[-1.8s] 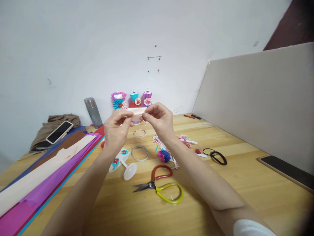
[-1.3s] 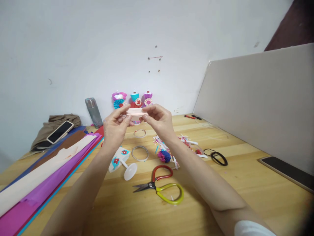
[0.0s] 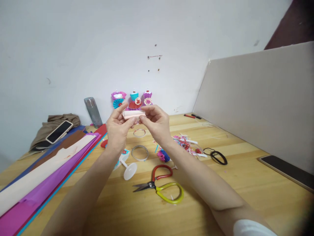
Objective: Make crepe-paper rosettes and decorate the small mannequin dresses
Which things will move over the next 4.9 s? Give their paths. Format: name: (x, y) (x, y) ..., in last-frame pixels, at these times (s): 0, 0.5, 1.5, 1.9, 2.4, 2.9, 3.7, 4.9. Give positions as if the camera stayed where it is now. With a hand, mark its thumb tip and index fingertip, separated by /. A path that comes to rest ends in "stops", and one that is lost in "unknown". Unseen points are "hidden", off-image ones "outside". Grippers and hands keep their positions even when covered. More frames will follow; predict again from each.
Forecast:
small pale pink crepe paper piece: (134, 114) (126, 120) (136, 128) (136, 126) (138, 127) (133, 113) (134, 118) (137, 116)
left hand: (138, 117)/(129, 103) (125, 124)/(130, 105) (129, 131)/(137, 115) (130, 131)/(131, 125) (133, 129)/(130, 126) (132, 121)/(129, 118) (137, 121)/(133, 120) (136, 119)/(134, 118)
right hand: (139, 117)/(142, 110) (143, 111)/(140, 110) (138, 121)/(140, 121) (140, 120)/(138, 119) (141, 118)/(140, 119) (144, 118)/(143, 114) (135, 121)/(141, 123) (138, 119)/(143, 121)

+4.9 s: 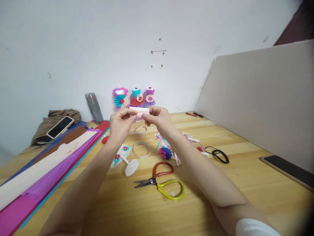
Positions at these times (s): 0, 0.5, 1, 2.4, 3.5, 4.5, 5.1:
left hand: (139, 115)/(137, 114) (138, 114)/(136, 112) (138, 114)/(138, 111) (135, 112)/(137, 112) (140, 119)/(134, 101) (133, 113)/(135, 113) (132, 114)/(133, 115)
right hand: (141, 115)/(146, 117) (143, 114)/(150, 111) (142, 115)/(145, 112) (145, 110)/(142, 111) (148, 111)/(145, 110) (144, 113)/(141, 111) (144, 113)/(143, 115)

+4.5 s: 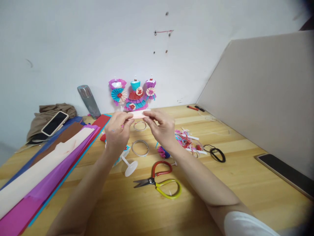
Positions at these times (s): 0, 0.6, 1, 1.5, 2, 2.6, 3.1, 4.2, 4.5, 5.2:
left hand: (131, 118)/(134, 118) (131, 118)/(132, 119) (133, 118)/(133, 120) (137, 120)/(135, 119) (135, 118)/(133, 117) (137, 122)/(134, 120) (136, 120)/(132, 119) (131, 118)/(135, 115) (131, 117)/(134, 117) (134, 119)/(133, 118)
right hand: (144, 117)/(141, 115) (144, 117)/(143, 119) (145, 116)/(145, 118) (145, 117)/(147, 116) (145, 118)/(147, 117) (145, 118)/(149, 118) (144, 119)/(148, 115) (144, 117)/(139, 114) (145, 117)/(140, 114) (145, 116)/(144, 117)

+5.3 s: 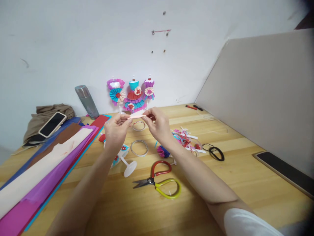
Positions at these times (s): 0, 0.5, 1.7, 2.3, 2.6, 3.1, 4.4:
left hand: (133, 118)/(131, 118) (133, 118)/(129, 117) (139, 123)/(133, 118) (143, 125)/(133, 117) (142, 124)/(133, 118) (138, 121)/(134, 119) (134, 119)/(133, 116)
right hand: (143, 116)/(143, 118) (142, 118)/(144, 118) (146, 118)/(150, 119) (146, 119)/(149, 119) (145, 120)/(147, 121) (144, 118)/(146, 118) (143, 118)/(145, 119)

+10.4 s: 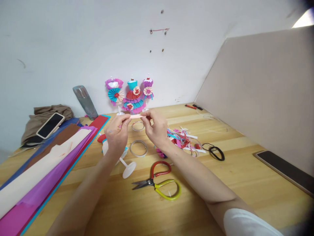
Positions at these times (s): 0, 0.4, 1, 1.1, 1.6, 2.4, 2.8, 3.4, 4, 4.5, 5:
small pale pink crepe paper piece: (135, 116) (136, 116) (137, 118) (138, 118) (137, 121) (137, 121) (138, 122) (141, 129) (139, 128) (138, 125) (136, 118)
left hand: (129, 119)/(131, 117) (129, 118)/(132, 117) (133, 119)/(132, 118) (133, 119)/(132, 119) (133, 122)/(134, 114) (138, 121)/(140, 120) (134, 122)/(137, 125) (141, 128)/(142, 132) (136, 126)/(137, 132) (135, 126)/(137, 121) (142, 123)/(139, 132)
right hand: (143, 116)/(141, 118) (142, 116)/(139, 116) (142, 118)/(143, 117) (142, 118)/(145, 116) (142, 119)/(142, 115) (143, 120)/(140, 117) (138, 127)/(136, 116) (142, 129)/(145, 129) (138, 129)/(142, 130) (140, 127)/(143, 128) (142, 122)/(142, 125)

